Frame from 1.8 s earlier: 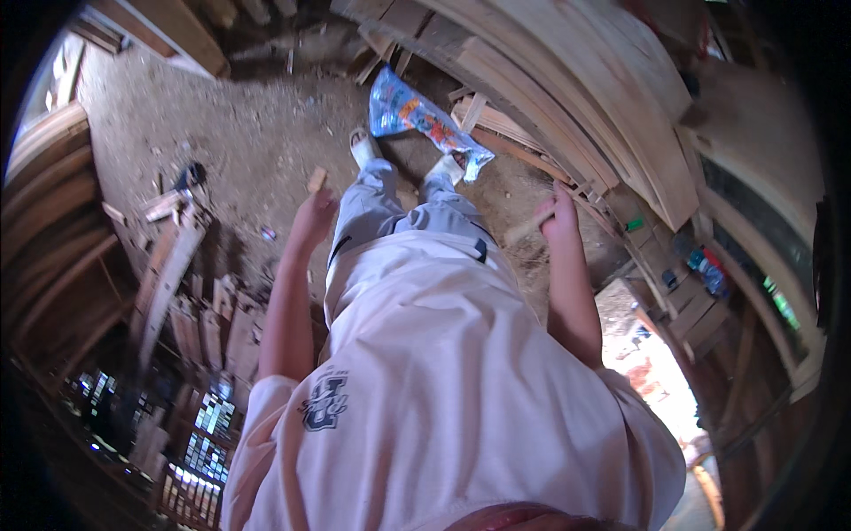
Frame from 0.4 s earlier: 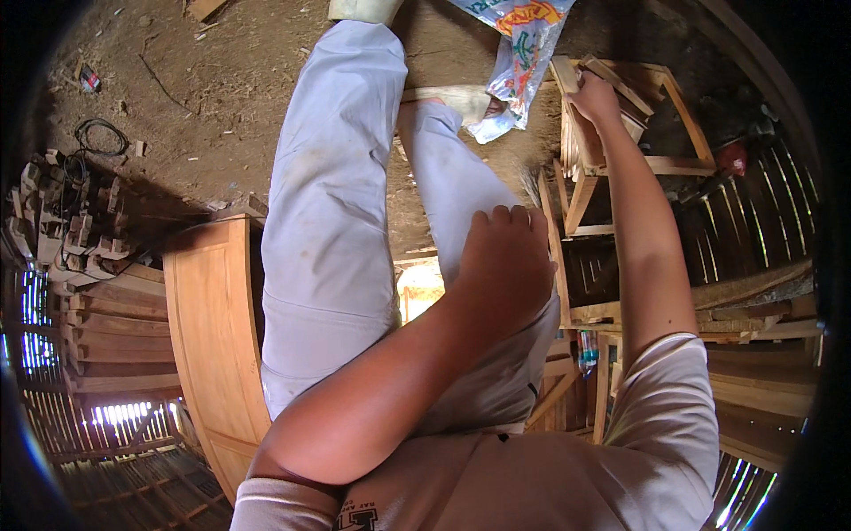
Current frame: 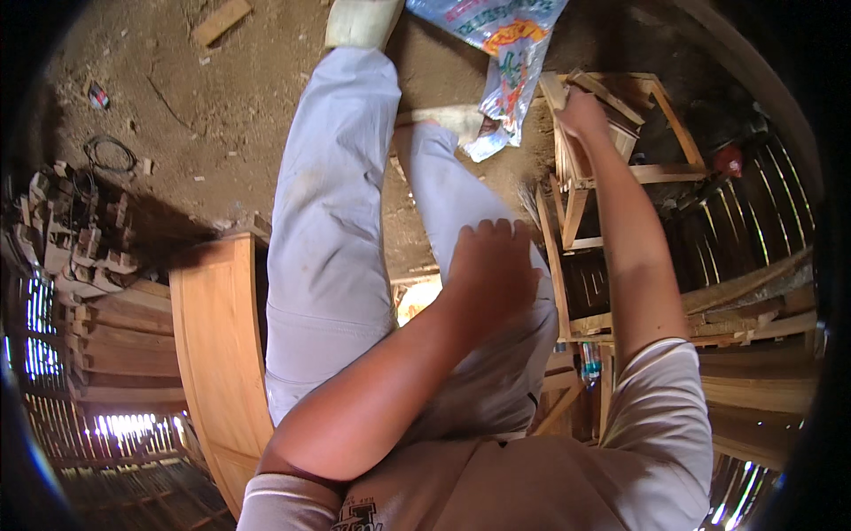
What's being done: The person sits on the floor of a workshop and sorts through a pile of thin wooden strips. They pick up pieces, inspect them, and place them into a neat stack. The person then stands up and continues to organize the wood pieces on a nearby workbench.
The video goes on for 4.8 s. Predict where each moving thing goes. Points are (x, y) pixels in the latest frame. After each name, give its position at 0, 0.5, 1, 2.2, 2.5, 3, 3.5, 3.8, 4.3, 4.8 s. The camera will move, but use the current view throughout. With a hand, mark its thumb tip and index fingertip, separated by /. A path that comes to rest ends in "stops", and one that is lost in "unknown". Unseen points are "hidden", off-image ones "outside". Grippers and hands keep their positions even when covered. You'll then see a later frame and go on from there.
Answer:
short flat wooden slat: hidden (468, 257) hidden (248, 373) (271, 428) (144, 412) (58, 380) hidden hidden hidden
long pale straight wooden strip: hidden hidden (639, 351) (629, 520) (703, 506) (767, 405) hidden hidden hidden hidden
left hand: (531, 270)/(512, 236) (524, 256)/(510, 257) unknown
right hand: (556, 112)/(570, 96) (500, 263)/(510, 241) (626, 272)/(616, 267) (654, 422)/(645, 416) (768, 397)/(760, 389) (793, 321)/(788, 317) unknown

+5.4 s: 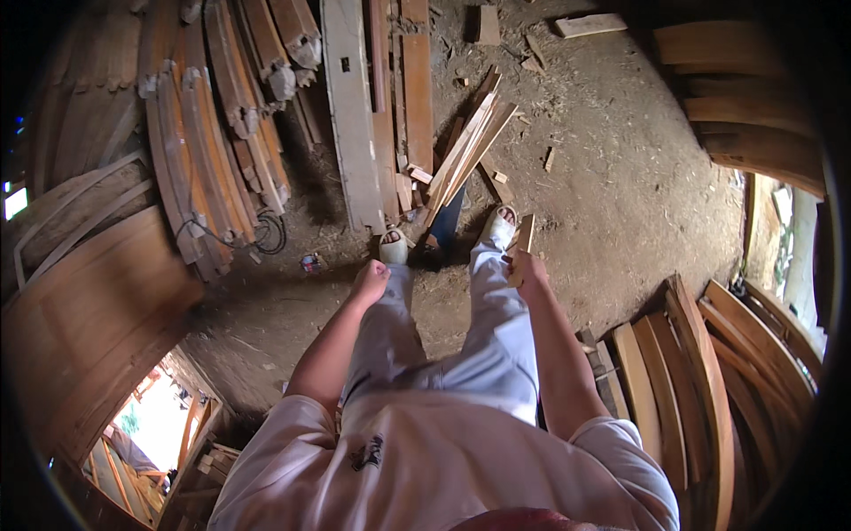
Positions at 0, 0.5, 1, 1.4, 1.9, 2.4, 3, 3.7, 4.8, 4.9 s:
short flat wooden slat: (524, 242) (505, 163) (522, 114) (536, 165) (486, 125) stops
bundle of thin wooden strips: (467, 149) (468, 145) (461, 157) (464, 152) (490, 147) (525, 183) (518, 465) (369, 529) outside outside
left hand: (388, 266)/(381, 266) (470, 186)/(447, 160) (474, 170)/(454, 149) (466, 166)/(453, 149) (474, 194)/(460, 169) (466, 256)/(456, 216) (467, 446)/(510, 432) (357, 503)/(374, 500) (372, 527)/(380, 525) (372, 523)/(381, 522)
right hand: (517, 247)/(510, 250) (509, 197)/(520, 185) (533, 133)/(541, 124) (556, 192)/(562, 182) (526, 148)/(529, 130) (501, 268)/(506, 242) (525, 439)/(523, 430) (382, 524)/(383, 514) (332, 521)/(337, 518) (325, 513)/(329, 511)

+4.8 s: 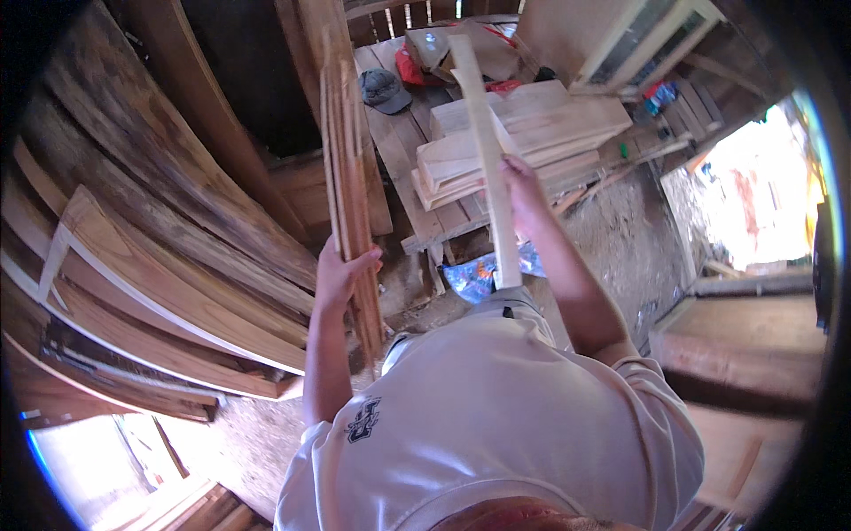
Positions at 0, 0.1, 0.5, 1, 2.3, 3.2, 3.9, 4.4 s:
bundle of thin wooden strips: (348, 206) (350, 212) (377, 275) (401, 265) (420, 272) (439, 238) (483, 164) (477, 161)
long pale wooden slat: (487, 159) (513, 137) (505, 144) (493, 150) (496, 145) (529, 127) (512, 150) (511, 154)
left hand: (378, 253)/(363, 239) (382, 255)/(366, 245) (426, 295)/(404, 297) (454, 286)/(433, 293) (472, 290)/(454, 296) (475, 251)/(457, 254) (505, 170)/(483, 168) (503, 165)/(484, 165)
right hand: (498, 160)/(487, 160) (519, 140)/(510, 138) (510, 140)/(504, 143) (503, 154)/(503, 153) (501, 147)/(498, 146) (544, 140)/(537, 132) (516, 149)/(517, 143) (516, 155)/(517, 149)

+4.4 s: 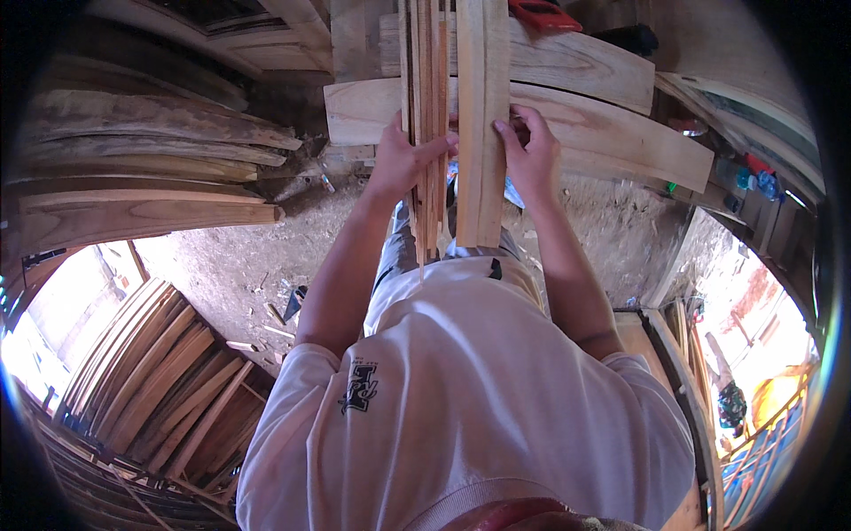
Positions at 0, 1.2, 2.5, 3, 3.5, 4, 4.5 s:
bundle of thin wooden strips: (425, 113) (423, 121) (333, 137) (319, 233) (299, 261) (275, 250) (369, 162)
long pale wooden slat: (495, 115) (506, 134) (663, 281) (566, 202) (553, 173) (555, 183) (555, 183)
left hand: (455, 141)/(439, 117) (452, 133)/(439, 112) (346, 228)/(323, 205) (349, 309)/(325, 302) (340, 333)/(310, 329) (319, 319)/(290, 308) (382, 255)/(369, 214)
right hand: (499, 122)/(509, 112) (497, 122)/(509, 111) (619, 254)/(633, 240) (554, 158)/(549, 140) (552, 144)/(550, 128) (560, 153)/(571, 133) (385, 222)/(384, 201)

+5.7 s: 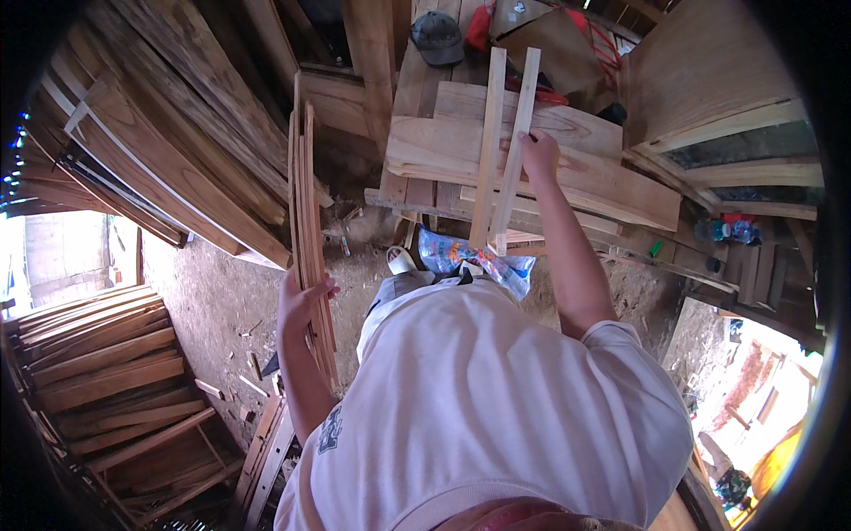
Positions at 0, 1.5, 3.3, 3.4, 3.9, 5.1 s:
bundle of thin wooden strips: (308, 239) (321, 239) (372, 181) (360, 186) (324, 245) (332, 241)
narrow pale wooden strip: (516, 146) (513, 158) (606, 185) stops
short reddish wooden slat: hidden hidden (401, 225) (405, 219) (520, 182) (503, 181)
left hand: (331, 282)/(321, 271) (341, 284)/(333, 276) (391, 225)/(382, 211) (385, 222)/(375, 207) (349, 264)/(339, 260) (356, 269)/(346, 267)
right hand: (520, 132)/(524, 134) (516, 150)/(521, 146) (388, 254)/(390, 227) (399, 233)/(397, 210) (520, 189)/(526, 171) (502, 193)/(511, 176)

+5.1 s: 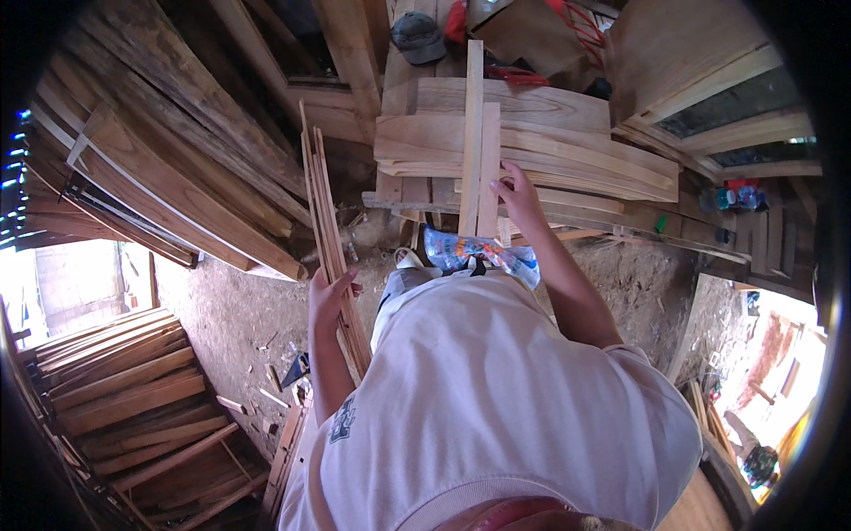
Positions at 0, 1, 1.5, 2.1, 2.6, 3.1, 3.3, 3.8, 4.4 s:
bundle of thin wooden strips: (330, 246) (333, 226) (350, 180) (320, 180) (312, 231) (317, 235) (320, 231) (313, 234) (293, 197)
short reddish wooden slat: (488, 169) (585, 152) stops
long tan wooden strip: hidden hidden (374, 159) (487, 133) (505, 129) (497, 126) (497, 128) (438, 123) (437, 107)
left hand: (354, 271)/(345, 270) (355, 249)/(349, 247) (367, 222)/(360, 204) (334, 217)/(327, 211) (332, 265)/(325, 262) (342, 274)/(333, 273) (343, 270)/(335, 267) (336, 271)/(330, 263) (310, 231)/(308, 226)
right hand: (494, 183)/(501, 165) (586, 159)/(585, 135) (362, 212)/(364, 211) (494, 113)/(489, 120) (507, 114)/(512, 107) (498, 112)/(508, 103) (499, 112)/(509, 103) (432, 115)/(451, 90) (388, 155)/(403, 137)

